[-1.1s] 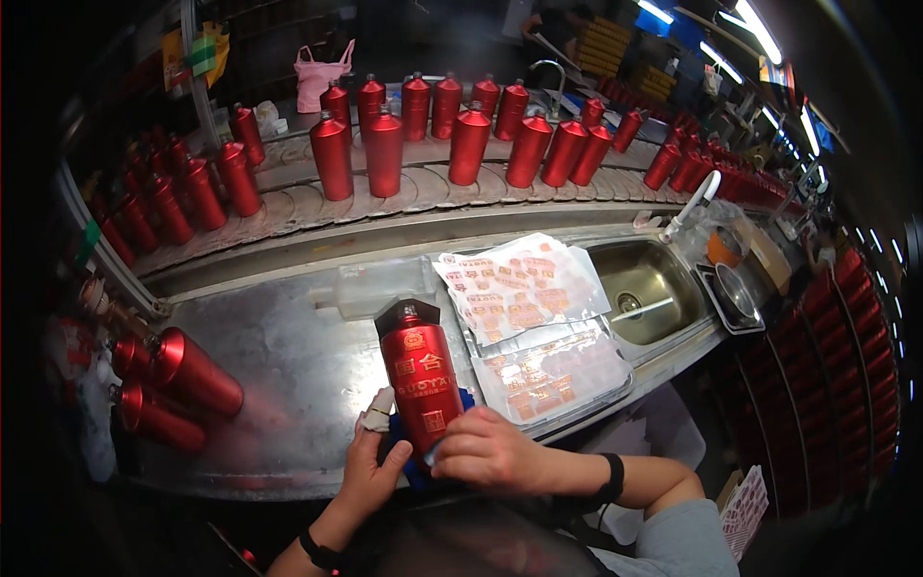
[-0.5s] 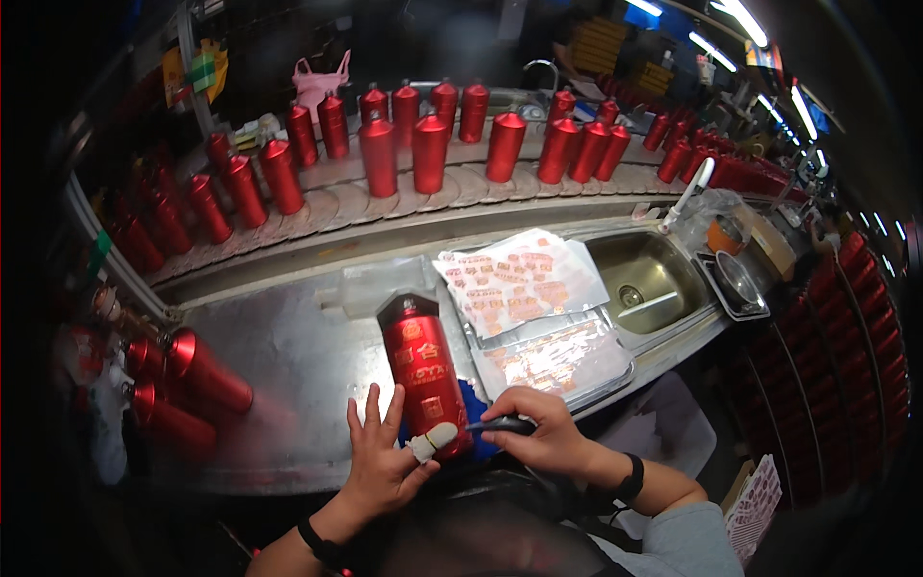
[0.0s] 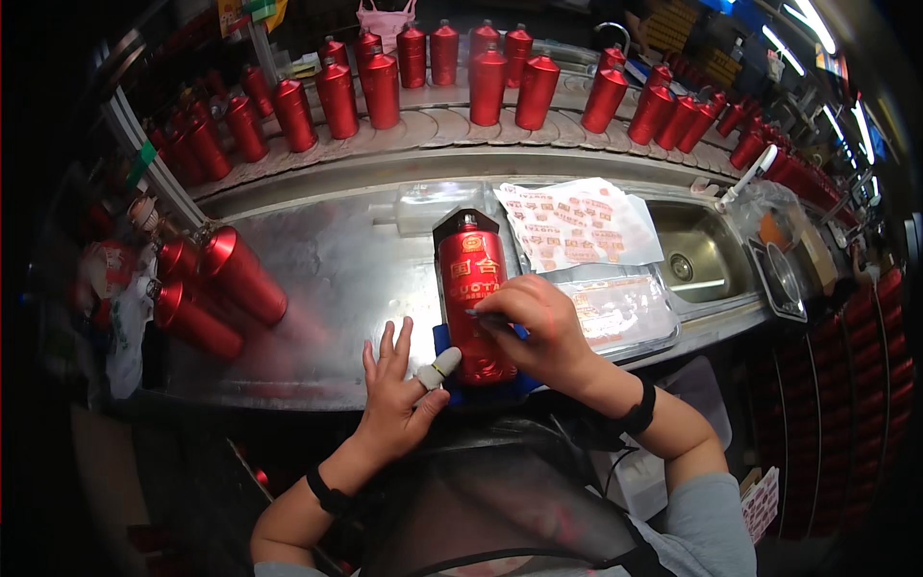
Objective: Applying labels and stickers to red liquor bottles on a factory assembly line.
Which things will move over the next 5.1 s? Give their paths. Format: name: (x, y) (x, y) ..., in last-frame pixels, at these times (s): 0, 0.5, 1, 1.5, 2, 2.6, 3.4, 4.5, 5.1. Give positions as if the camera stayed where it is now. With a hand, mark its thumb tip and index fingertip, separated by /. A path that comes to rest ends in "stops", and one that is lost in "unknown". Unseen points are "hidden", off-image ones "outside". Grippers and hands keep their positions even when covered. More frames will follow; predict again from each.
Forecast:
small dark blue squeegee: (487, 316) (501, 381) (556, 332) (540, 318) stops
stack of white decal sheets with red print: hidden hidden hidden (696, 1) (696, 1) (696, 1) (694, 27) hidden (774, 554)
left hand: (449, 395)/(454, 360) (455, 395)/(462, 354) (479, 357)/(489, 326) (444, 365)/(448, 325) (402, 337)/(407, 298) (335, 313)/(322, 277) (339, 311)/(321, 284) (381, 254)/(391, 241) (397, 261)/(407, 247)
right hand: (492, 324)/(488, 309) (510, 392)/(507, 380) (559, 319)/(562, 308) (551, 285)/(559, 260) (708, 131)/(694, 145) (698, 67)/(686, 83) (699, 72)/(699, 65) (794, 497)/(806, 468) (722, 572)/(726, 566)

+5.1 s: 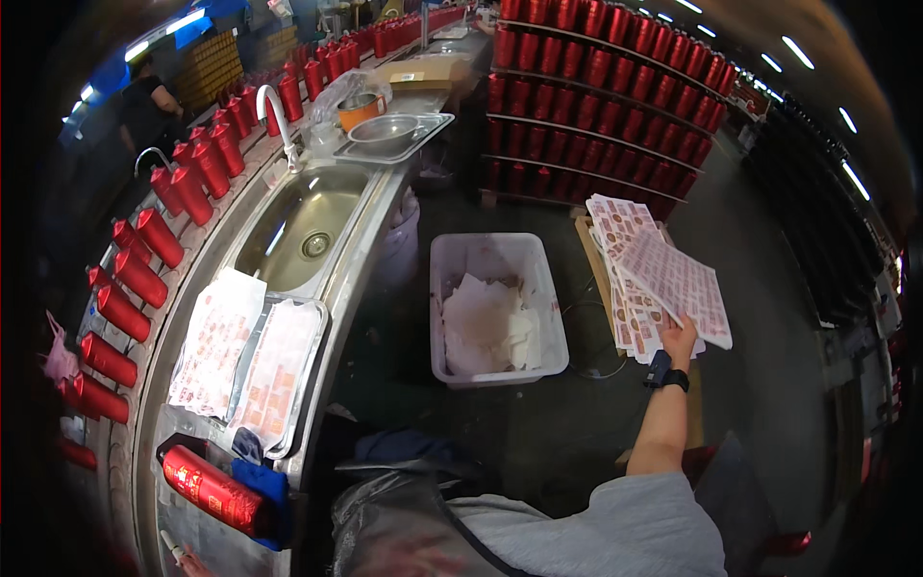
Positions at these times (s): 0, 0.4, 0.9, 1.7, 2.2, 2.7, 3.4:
small dark blue squeegee: (248, 446) (248, 446) (248, 446) (253, 444) (251, 484) (206, 445) (208, 502)
stack of white decal sheets with red print: (678, 284) (654, 259) (468, 278) stops
left hand: (215, 491)/(211, 475) (192, 506)/(188, 489) outside/(189, 565) (265, 533)/(240, 510) (282, 541)/(268, 521) (228, 516)/(212, 493) (198, 524)/(190, 507)
right hand: (688, 303)/(686, 294) (665, 321)/(660, 324) (598, 290)/(594, 295) (259, 446)/(242, 429) (249, 482)/(231, 467) (206, 452)/(192, 439) (212, 485)/(200, 503)

